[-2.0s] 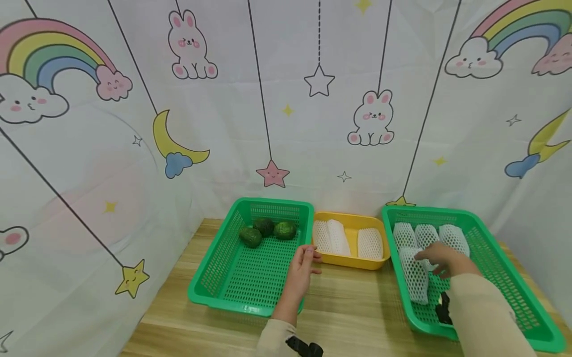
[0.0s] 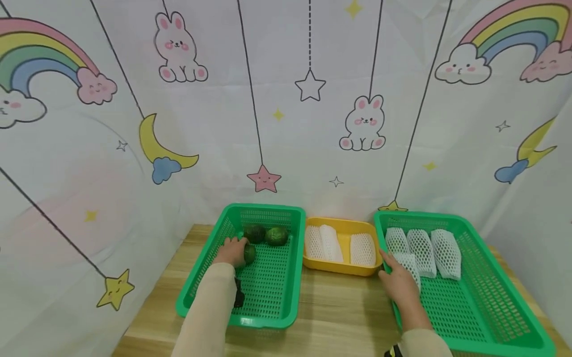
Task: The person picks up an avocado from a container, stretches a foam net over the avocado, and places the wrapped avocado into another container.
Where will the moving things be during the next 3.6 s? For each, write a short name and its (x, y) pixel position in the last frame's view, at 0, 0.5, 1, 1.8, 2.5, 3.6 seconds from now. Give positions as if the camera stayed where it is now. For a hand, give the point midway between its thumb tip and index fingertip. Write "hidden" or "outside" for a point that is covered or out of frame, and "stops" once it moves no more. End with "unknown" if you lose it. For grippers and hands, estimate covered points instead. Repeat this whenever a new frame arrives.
green avocado: (247, 254) (257, 241) (276, 236) (312, 247) (343, 280) (342, 298)
left hand: (244, 250) (255, 241) (274, 235) (312, 242) (338, 276) (302, 265)

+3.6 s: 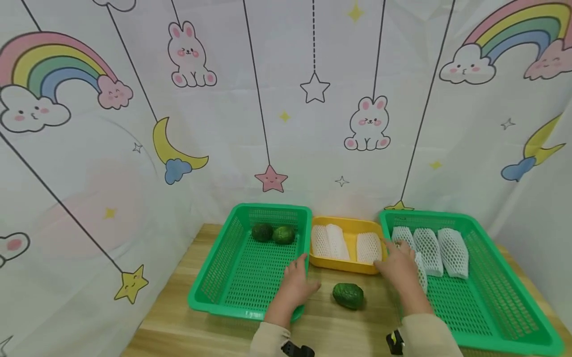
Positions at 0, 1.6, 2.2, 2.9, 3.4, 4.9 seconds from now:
green avocado: (349, 296) (349, 296) (349, 296) (346, 285) (358, 227) (327, 232)
white foam net: (368, 248) (335, 258) (323, 254) stops
left hand: (308, 263) (313, 255) (324, 263) stops

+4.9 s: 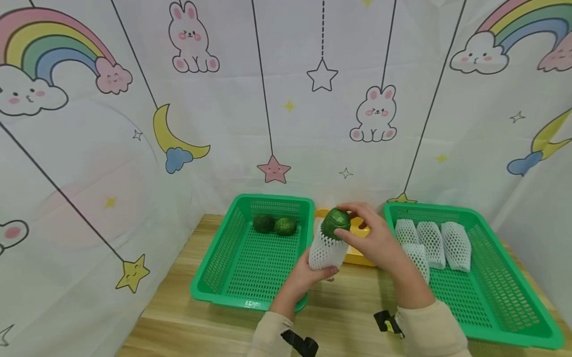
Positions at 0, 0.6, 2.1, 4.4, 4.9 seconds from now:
green avocado: (335, 225) (328, 246) hidden hidden hidden
white foam net: (326, 249) (327, 249) (328, 244) (442, 273) (442, 273)
left hand: (328, 252) (327, 250) (326, 250) (327, 254) (303, 203)
right hand: (331, 219) (326, 230) (326, 240) (414, 238) (390, 263)

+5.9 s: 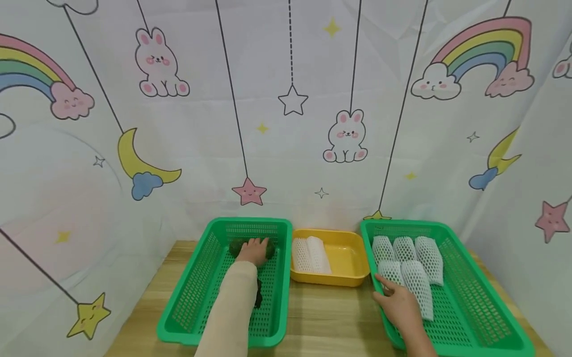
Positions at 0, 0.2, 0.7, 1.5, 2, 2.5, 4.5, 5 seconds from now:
green avocado: (268, 250) (267, 255) (264, 263) (287, 250) (307, 260) (326, 279) (335, 313) (335, 313)
left hand: (265, 248) (265, 253) (264, 259) (286, 246) (305, 255) (322, 273) (302, 275) (284, 284)
right hand: (368, 282) (368, 282) (369, 282) (369, 280) (369, 280) (369, 280) (359, 266) (321, 261)

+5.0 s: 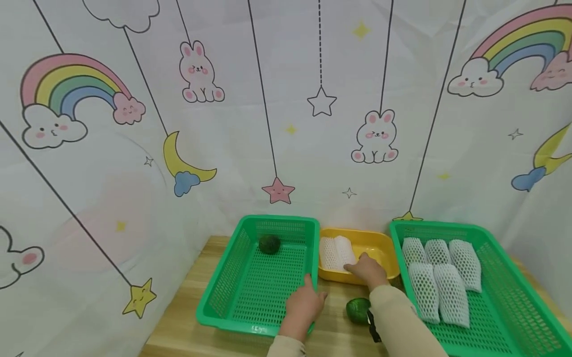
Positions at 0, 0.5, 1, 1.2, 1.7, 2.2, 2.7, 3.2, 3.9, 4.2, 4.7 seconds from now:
green avocado: (359, 310) (359, 310) (359, 310) (359, 310) (357, 309) (364, 271) (335, 238) (337, 245) (331, 263) (331, 265) (332, 269)
white foam net: (345, 253) (351, 243) (354, 284) (341, 280) (329, 274) (330, 275) (330, 277) (332, 278) (330, 277) (330, 278) (333, 283)
left hand: (311, 280) (318, 269) (331, 277) (342, 279) (333, 275) (333, 274) (334, 275) (333, 273) (333, 273) (333, 273) (329, 270)
right hand: (348, 260) (358, 247) (373, 271) (354, 273) (353, 305) (362, 268) (335, 229) (331, 239) (328, 253) (327, 257) (329, 258)

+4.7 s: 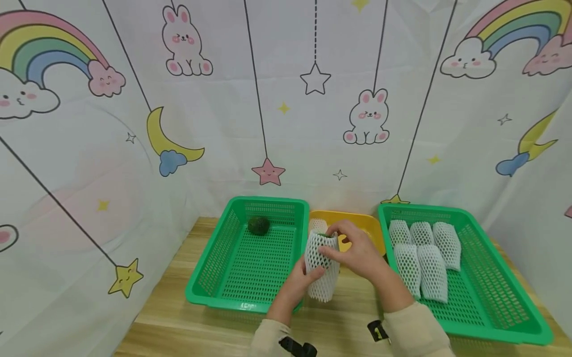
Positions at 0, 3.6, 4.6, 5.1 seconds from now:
dark green avocado: (258, 226) (258, 226) (263, 231) (258, 241)
white foam net: (322, 265) (463, 277) stops
left hand: (318, 253) (264, 202) (258, 229) (255, 239)
right hand: (318, 241) (385, 257) stops

